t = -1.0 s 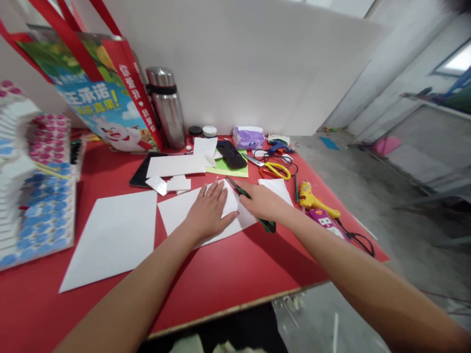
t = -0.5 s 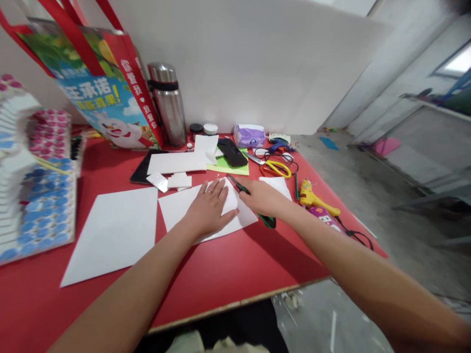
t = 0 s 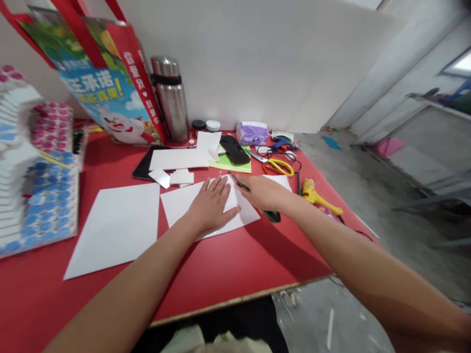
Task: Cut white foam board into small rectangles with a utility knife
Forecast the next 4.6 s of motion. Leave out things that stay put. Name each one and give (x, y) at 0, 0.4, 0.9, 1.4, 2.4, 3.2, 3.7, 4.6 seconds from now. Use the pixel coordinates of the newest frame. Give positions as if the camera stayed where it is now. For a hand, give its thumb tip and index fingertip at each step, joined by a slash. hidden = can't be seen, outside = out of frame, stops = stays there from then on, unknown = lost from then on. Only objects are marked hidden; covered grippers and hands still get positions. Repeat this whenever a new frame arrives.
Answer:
green utility knife: (255, 197) (256, 196) (257, 197) (258, 200) (265, 212) (270, 222) (269, 225) (281, 243)
right hand: (241, 187)/(235, 182) (241, 187)/(236, 183) (241, 188)/(238, 186) (244, 191)/(239, 188) (252, 204)/(245, 194) (258, 213)/(248, 197) (257, 217)/(249, 199) (267, 231)/(257, 211)

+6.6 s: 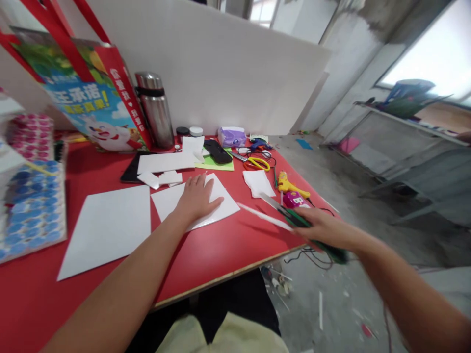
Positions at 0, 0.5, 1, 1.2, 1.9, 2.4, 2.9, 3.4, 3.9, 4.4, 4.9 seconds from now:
green utility knife: (300, 223) (267, 205) (248, 190) (243, 178) (219, 174) (243, 163) (246, 165) (237, 163) (225, 176) (221, 175) (223, 172)
large white foam board: (196, 202) (200, 205) (208, 214) (205, 198) (210, 203) (214, 206) (214, 198) (212, 202) (221, 206) (218, 203) (219, 200)
left hand: (220, 197)/(211, 182) (210, 189)/(210, 177) (210, 182)/(204, 183) (189, 162)/(186, 165) unknown
right hand: (282, 224)/(290, 222) (256, 212)/(264, 214) (237, 190)/(241, 193) (232, 180)/(233, 182) (206, 172)/(210, 177) (228, 170)/(234, 168) (237, 172)/(242, 171) (231, 175)/(238, 174) (227, 187)/(226, 183) (223, 185)/(222, 183) (223, 179)/(223, 179)

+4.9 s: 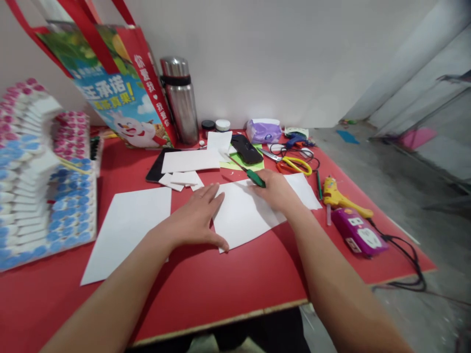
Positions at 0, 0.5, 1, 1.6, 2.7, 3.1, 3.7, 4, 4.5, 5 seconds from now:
small white foam board rectangle: (185, 178) (185, 178) (191, 178) (205, 182) (223, 194) (221, 187) stops
left hand: (229, 250)/(224, 194) (219, 203)/(219, 188) (182, 180)/(186, 166) (206, 185)/(207, 172) (220, 202)/(226, 184) (219, 193)/(223, 180) (214, 194)/(217, 188) (213, 193)/(215, 190) (208, 192)/(215, 193) (198, 192)/(214, 194)

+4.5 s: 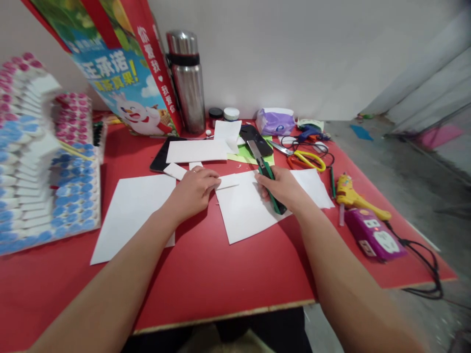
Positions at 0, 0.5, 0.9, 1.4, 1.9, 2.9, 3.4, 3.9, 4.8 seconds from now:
left hand: (214, 184)/(222, 186) (204, 184)/(220, 187) (216, 188)/(222, 187) (217, 187)/(221, 187) (217, 186)/(221, 187) (219, 187)/(220, 186) (220, 186)/(222, 185) (223, 185)/(225, 186) (227, 186)/(237, 182)

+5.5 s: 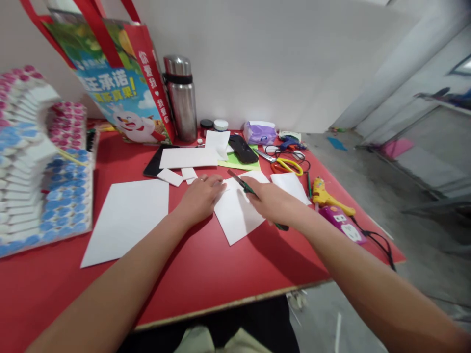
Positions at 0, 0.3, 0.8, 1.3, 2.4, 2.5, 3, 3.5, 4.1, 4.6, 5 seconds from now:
green utility knife: (255, 197) (253, 201) (250, 203) (253, 208) (309, 287) (323, 275) (260, 182) (268, 176) (261, 175) (269, 171) (280, 163)
large white foam board: (241, 204) (241, 204) (242, 204) (242, 203) (256, 197) (256, 197) (257, 197) (259, 198) (254, 198) (256, 193) (257, 192)
long white foam board rectangle: hidden hidden hidden hidden (231, 214) (231, 214) (231, 214) (229, 213) (230, 223) (230, 224) (228, 218)
small white foam board rectangle: (224, 184) (222, 184) (223, 185) (223, 187) (222, 189) (220, 186) (204, 164) (189, 172) (189, 172) (189, 172) (193, 174)
left hand: (219, 191)/(226, 187) (220, 191)/(226, 189) (222, 193)/(226, 189) (224, 196)/(225, 189) (223, 196)/(225, 188) (222, 195)/(225, 187) (202, 173)/(201, 156) (218, 188)/(210, 172) (223, 198)/(218, 180) (224, 225)/(225, 194) (198, 180)/(197, 164)
right hand: (249, 195)/(241, 181) (246, 196)/(236, 182) (243, 199)/(232, 184) (245, 202)/(235, 193) (317, 293)/(282, 250) (313, 270)/(287, 232) (246, 187)/(253, 184) (256, 187)/(262, 181) (251, 187)/(255, 179) (258, 178)/(265, 173) (270, 164)/(274, 169)

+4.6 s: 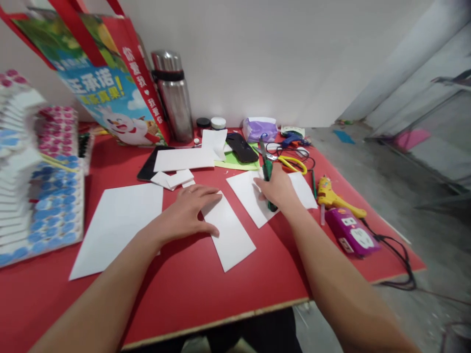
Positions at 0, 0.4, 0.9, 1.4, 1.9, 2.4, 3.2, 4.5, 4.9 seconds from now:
green utility knife: (268, 173) (280, 164) (286, 161) (256, 181) (243, 173) (243, 173) (243, 173) hidden hidden
long white foam board rectangle: (227, 229) (225, 223) (225, 223) (225, 223) (224, 224) (234, 208) (231, 204) (228, 170) (225, 173)
small white foam board rectangle: (180, 177) (186, 177) (187, 177) (196, 177) (199, 180) (200, 179) (194, 174) (198, 178) (199, 180)
left hand: (221, 231)/(222, 197) (193, 183)/(192, 166) (185, 181)/(188, 173) (201, 184)/(198, 166) (206, 188)/(201, 175) (203, 183)/(202, 167) (191, 172)/(191, 174) (203, 180)/(200, 174) (205, 186)/(205, 186)
right hand: (257, 179)/(265, 173) (270, 163)/(274, 169) (281, 157)/(283, 170) (253, 184)/(260, 178) (208, 228)/(220, 191) (230, 192)/(232, 187) (228, 190)/(230, 181) (236, 171)/(243, 174) (232, 173)/(236, 177)

